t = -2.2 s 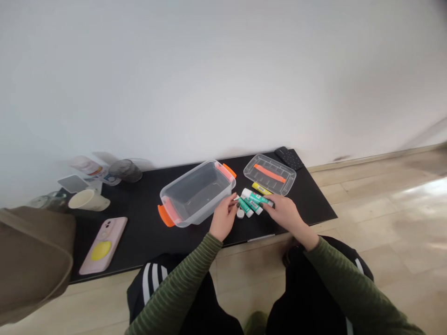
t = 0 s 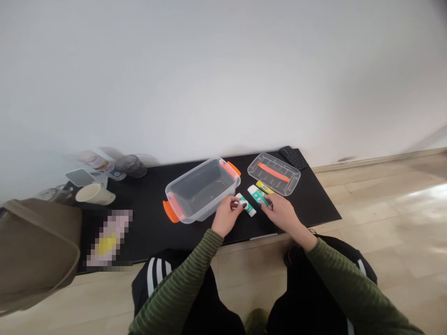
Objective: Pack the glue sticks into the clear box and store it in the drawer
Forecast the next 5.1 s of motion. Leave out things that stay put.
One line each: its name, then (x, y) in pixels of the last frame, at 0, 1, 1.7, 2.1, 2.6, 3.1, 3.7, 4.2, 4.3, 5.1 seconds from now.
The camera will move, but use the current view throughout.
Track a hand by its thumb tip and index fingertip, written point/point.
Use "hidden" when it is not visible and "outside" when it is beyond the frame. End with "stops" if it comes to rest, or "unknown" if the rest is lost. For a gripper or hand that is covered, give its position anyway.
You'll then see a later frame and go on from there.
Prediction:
green and white glue stick: (259, 196) (259, 207) (256, 210) (258, 197) (253, 195) (255, 199) stops
green and white glue stick: (247, 206) (247, 206) (247, 206) (247, 206) (247, 206) (248, 205) (256, 205) (257, 206) (257, 206) (254, 210)
left hand: (245, 205)/(241, 204) (245, 202)/(243, 201) (249, 204)/(246, 201) (239, 206)/(242, 199) (238, 212)/(239, 210) (243, 208)/(242, 204) (243, 200)/(241, 199) (245, 201)/(243, 197) (246, 202)/(243, 198) (249, 204)/(248, 198)
right hand: (263, 205)/(264, 201) (264, 214)/(260, 205) (261, 218)/(257, 213) (262, 205)/(263, 202) (257, 201)/(259, 197) (248, 211)/(251, 208) (263, 213)/(262, 209) (263, 215)/(259, 208) (264, 215)/(259, 207) (256, 219)/(252, 216)

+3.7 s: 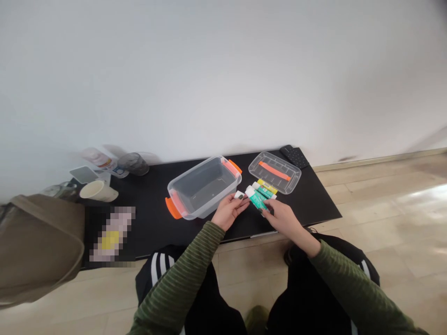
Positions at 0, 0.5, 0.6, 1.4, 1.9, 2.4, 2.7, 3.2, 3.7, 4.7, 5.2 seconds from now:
clear plastic box with orange latches: (204, 188) (204, 188) (204, 188) (204, 188) (204, 188) (209, 198) (214, 202) (219, 201) stops
green and white glue stick: (256, 197) (256, 197) (256, 197) (256, 197) (256, 197) (256, 197) (256, 197) (256, 197) (256, 197) (260, 199) (216, 185)
green and white glue stick: (257, 201) (258, 201) (259, 201) (255, 206) (253, 211) (254, 198) (219, 203) (202, 219) (203, 226) stops
left hand: (244, 197)/(242, 196) (246, 199)/(244, 195) (246, 199)/(244, 195) (250, 202)/(249, 195) (186, 190)/(173, 176) (182, 207)/(174, 188) (188, 213)/(178, 192) (192, 213)/(184, 197) (192, 214)/(185, 197) stops
right hand: (263, 210)/(263, 207) (264, 213)/(260, 205) (264, 213)/(260, 205) (256, 216)/(252, 213) (253, 216)/(252, 215) (255, 202)/(254, 197) (226, 211)/(226, 200) (210, 224)/(210, 217) (205, 213)/(205, 211) (260, 202)/(263, 202) (222, 194)/(227, 189)

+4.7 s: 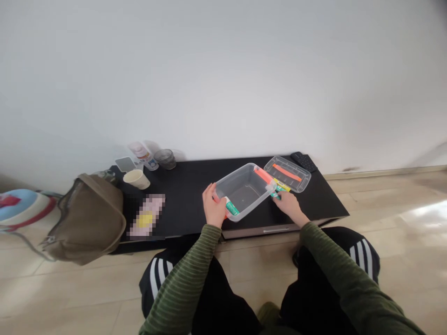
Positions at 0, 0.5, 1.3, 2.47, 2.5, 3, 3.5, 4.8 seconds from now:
clear plastic box with orange latches: (242, 192) (241, 191) (243, 192) (244, 192) (244, 192) (243, 191) (248, 192) (252, 191)
green and white glue stick: (280, 189) (280, 189) (280, 189) (281, 185) (281, 184) (246, 182) (242, 199) (254, 200)
green and white glue stick: (275, 195) (244, 176) (235, 201) (243, 194) stops
left hand: (221, 199)/(216, 184) (222, 199)/(217, 184) (223, 200)/(217, 184) (222, 200)/(217, 184) (222, 200)/(217, 184) (224, 199)/(219, 183) (225, 200)/(221, 183) (227, 198)/(225, 181)
right hand: (275, 198)/(277, 198) (247, 184)/(249, 182) (238, 207)/(238, 201) (281, 191)/(281, 188) (283, 190)/(282, 187) (253, 187)/(254, 183) (238, 194)/(240, 188) (281, 182)/(283, 184)

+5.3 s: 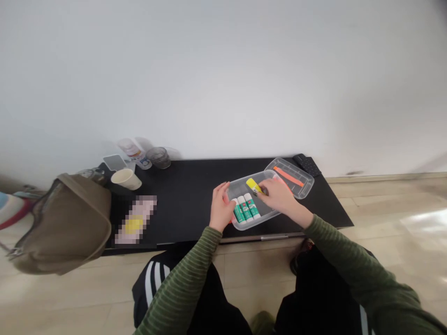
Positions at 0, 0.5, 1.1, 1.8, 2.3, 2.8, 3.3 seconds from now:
clear plastic box with orange latches: (256, 199) (257, 200) (261, 199) (259, 197) (261, 197) (261, 197) (265, 196)
clear lid with orange handle: (290, 178) (290, 178) (290, 178) (288, 177) (303, 166) (280, 179) (265, 190)
yellow glue stick: (254, 186) (263, 204) (272, 202) stops
left hand: (230, 203)/(231, 184) (231, 203)/(233, 183) (231, 201)/(233, 182) (230, 196)/(234, 180) (232, 195)/(236, 178) (237, 186)/(233, 174) (239, 178)/(235, 176)
right hand: (259, 192)/(260, 191) (261, 205)/(263, 203) (275, 176)/(271, 175) (300, 198)/(298, 198) (325, 180)/(326, 176) (322, 165)/(318, 169) (287, 163)/(285, 168)

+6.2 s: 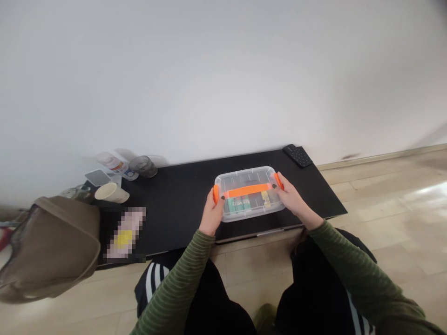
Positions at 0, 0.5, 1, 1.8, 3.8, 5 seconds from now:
clear plastic box with orange latches: (248, 197) (248, 198) (249, 197) (249, 200) (252, 271) (249, 257)
clear lid with orange handle: (248, 191) (248, 191) (249, 191) (249, 194) (253, 267) (251, 252)
white drawer: (270, 233) (270, 233) (270, 233) (270, 231) (287, 275) (279, 258)
right hand: (273, 186)/(275, 171) (273, 186)/(276, 172) (271, 250)/(267, 249) (265, 234)/(271, 234) unknown

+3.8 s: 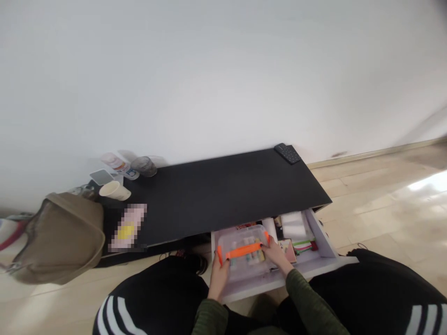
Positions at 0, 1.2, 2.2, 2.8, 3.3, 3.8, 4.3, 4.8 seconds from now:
clear plastic box with orange latches: (244, 255) (239, 240) (239, 240) (239, 240) (239, 240) (239, 240) (239, 240) (241, 258)
clear lid with orange handle: (244, 249) (240, 233) (240, 233) (240, 233) (240, 233) (240, 233) (240, 233) (241, 253)
white drawer: (278, 262) (271, 247) (260, 223) (260, 223) (263, 224) (264, 226) (266, 242) (275, 260)
left hand: (227, 259)/(223, 247) (251, 273)/(256, 273) (243, 278)/(245, 272) (227, 232)/(216, 208) (241, 237)/(237, 218) (241, 241)/(237, 218) (241, 239)/(237, 219) (269, 298)/(275, 277)

